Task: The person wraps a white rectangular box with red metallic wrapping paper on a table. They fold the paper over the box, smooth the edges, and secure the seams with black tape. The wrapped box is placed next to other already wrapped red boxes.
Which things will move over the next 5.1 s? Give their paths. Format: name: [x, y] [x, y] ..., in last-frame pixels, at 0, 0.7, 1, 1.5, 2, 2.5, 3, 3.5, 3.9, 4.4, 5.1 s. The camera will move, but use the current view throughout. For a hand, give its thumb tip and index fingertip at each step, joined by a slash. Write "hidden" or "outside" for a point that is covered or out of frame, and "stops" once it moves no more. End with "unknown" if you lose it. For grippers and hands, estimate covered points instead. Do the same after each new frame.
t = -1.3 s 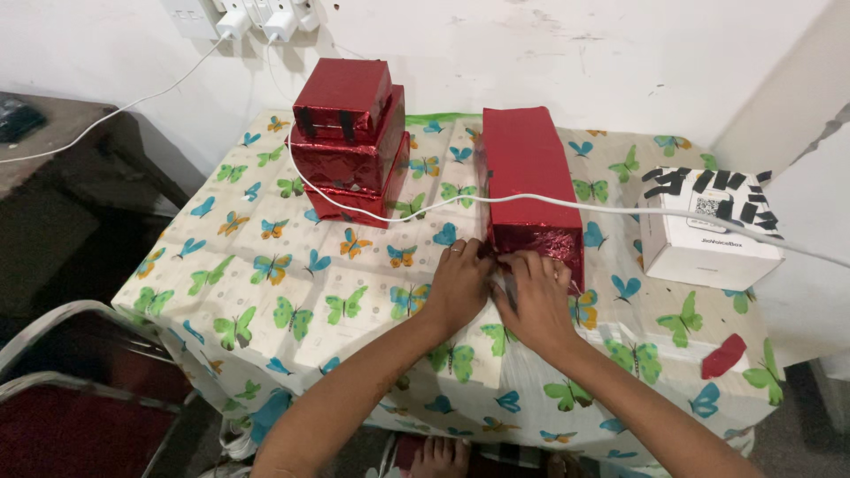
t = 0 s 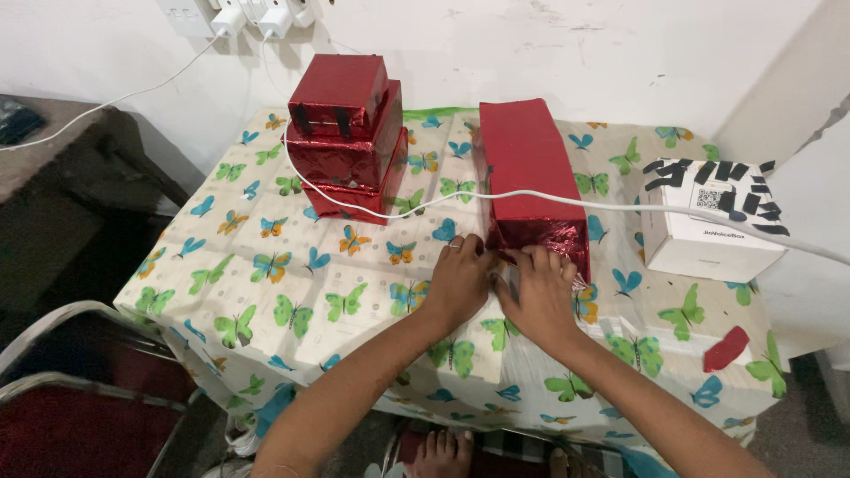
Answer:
left hand: [488, 275]/[494, 261] [488, 275]/[497, 260] [488, 277]/[500, 261] [483, 279]/[502, 253] [484, 277]/[503, 244] [482, 269]/[487, 250] [477, 265]/[486, 231] [491, 280]/[507, 256] [502, 299]/[516, 281] [503, 305]/[522, 286] [503, 306]/[514, 272]
right hand: [498, 283]/[511, 250] [501, 283]/[517, 257] [501, 284]/[517, 265] [549, 298]/[555, 277] [545, 301]/[546, 295] [539, 283]/[542, 259] [558, 262]/[559, 231] [593, 288]/[583, 280] [578, 298]/[548, 271] [568, 286]/[550, 262] [544, 279]/[537, 266]

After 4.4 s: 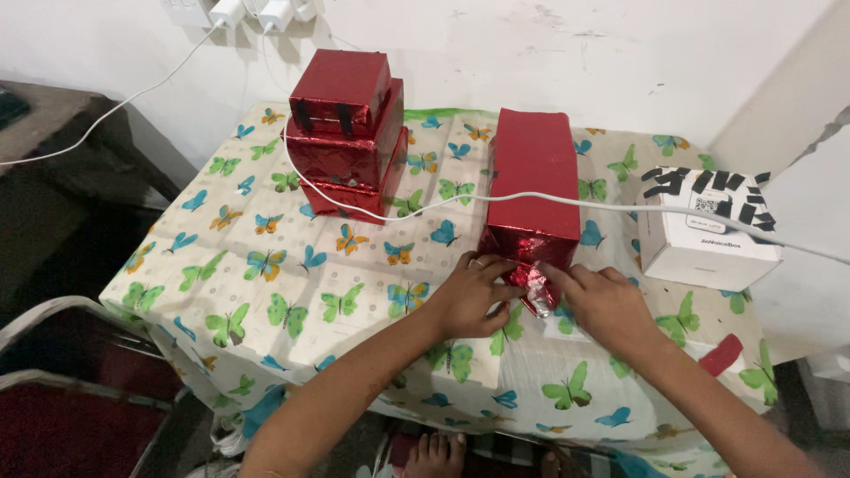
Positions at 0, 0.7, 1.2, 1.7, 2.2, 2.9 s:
left hand: [504, 310]/[524, 292] [504, 311]/[516, 277] [500, 308]/[521, 286] [502, 308]/[522, 289] [500, 302]/[515, 282] [488, 293]/[509, 282]
right hand: [570, 293]/[552, 268] [545, 285]/[539, 271] [554, 292]/[535, 274] [556, 290]/[539, 273] [562, 287]/[548, 278] [557, 289]/[543, 282]

